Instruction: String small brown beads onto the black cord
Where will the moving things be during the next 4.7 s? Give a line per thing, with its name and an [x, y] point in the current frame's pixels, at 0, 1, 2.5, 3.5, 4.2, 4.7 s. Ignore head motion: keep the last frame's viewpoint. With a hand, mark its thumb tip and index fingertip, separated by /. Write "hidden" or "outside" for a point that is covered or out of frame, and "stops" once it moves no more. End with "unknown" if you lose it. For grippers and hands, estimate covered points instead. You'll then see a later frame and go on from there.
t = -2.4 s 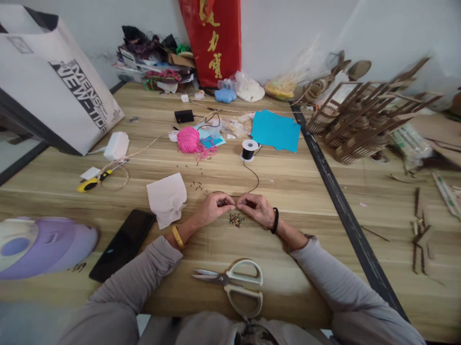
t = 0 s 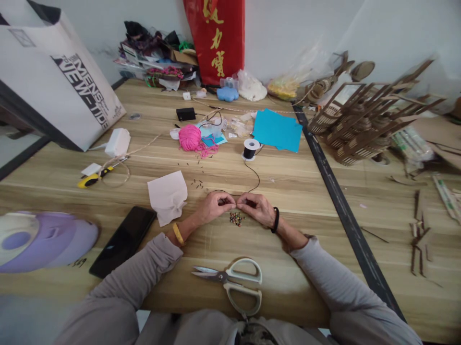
black cord: [245, 193] [234, 195] [245, 192] stops
left hand: [235, 206]/[234, 207] [222, 186]/[220, 187] [236, 205]/[234, 206] stops

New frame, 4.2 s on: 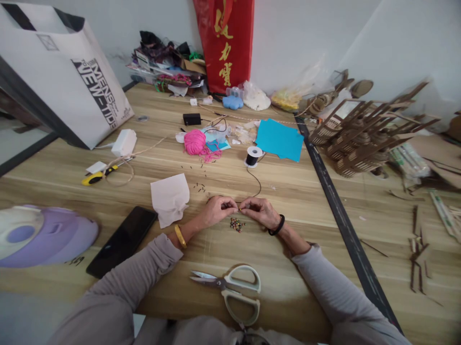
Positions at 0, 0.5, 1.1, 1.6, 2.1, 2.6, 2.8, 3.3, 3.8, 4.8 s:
black cord: [246, 198] [246, 199] [247, 199] [247, 198] [247, 199] [247, 199] [246, 199] [238, 201] [233, 198] [238, 197]
small brown bead: [240, 210] [239, 210] [239, 210] [240, 210] [239, 210] [238, 211] [237, 211] [224, 205] [212, 202] hidden
left hand: [237, 211]/[237, 212] [236, 211]/[236, 212] [237, 211]/[238, 213] [236, 211]/[238, 212] [237, 212]/[238, 210] [238, 214]/[239, 208] [238, 213]/[240, 208] [222, 206]/[229, 203] [209, 202]/[217, 199] [233, 208]/[237, 204]

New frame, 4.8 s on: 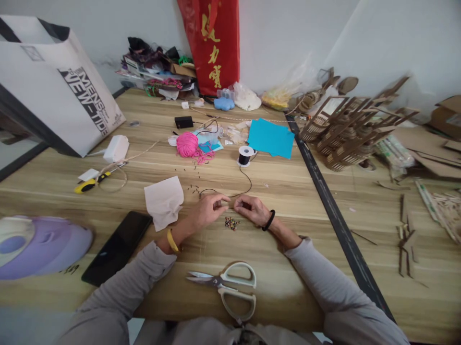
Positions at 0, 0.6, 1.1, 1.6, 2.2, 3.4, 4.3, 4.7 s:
small brown bead: hidden hidden hidden [238, 220] [235, 209] stops
right hand: [234, 209]/[236, 210] [234, 209]/[235, 210] [234, 211]/[235, 209] [244, 222]/[240, 224] [237, 211]/[238, 212] stops

